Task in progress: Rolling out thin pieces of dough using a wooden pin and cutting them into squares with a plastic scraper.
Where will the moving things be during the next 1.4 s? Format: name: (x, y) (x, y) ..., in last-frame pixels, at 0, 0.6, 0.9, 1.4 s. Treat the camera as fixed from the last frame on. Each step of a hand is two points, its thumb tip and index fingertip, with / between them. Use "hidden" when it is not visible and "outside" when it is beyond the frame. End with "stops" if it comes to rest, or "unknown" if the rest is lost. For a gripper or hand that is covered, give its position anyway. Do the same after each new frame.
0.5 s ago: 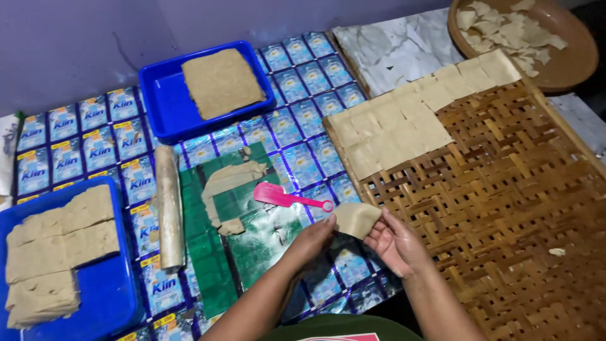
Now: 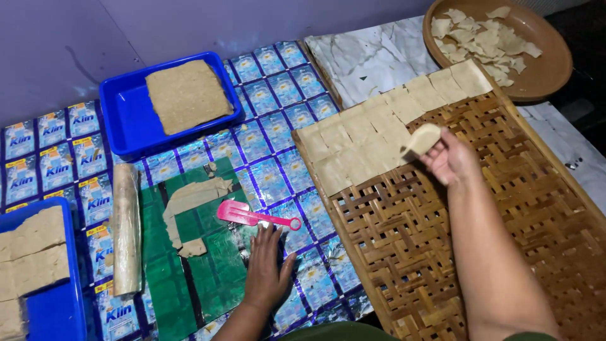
thin square of dough: (421, 140) (431, 131) (429, 133) (427, 140)
left hand: (294, 255)/(280, 229) (295, 250)/(283, 228) (293, 250)/(281, 228) (258, 239)/(268, 222)
right hand: (446, 130)/(433, 132) (453, 133)/(449, 134) (448, 134)/(445, 136) (387, 180)/(384, 172)

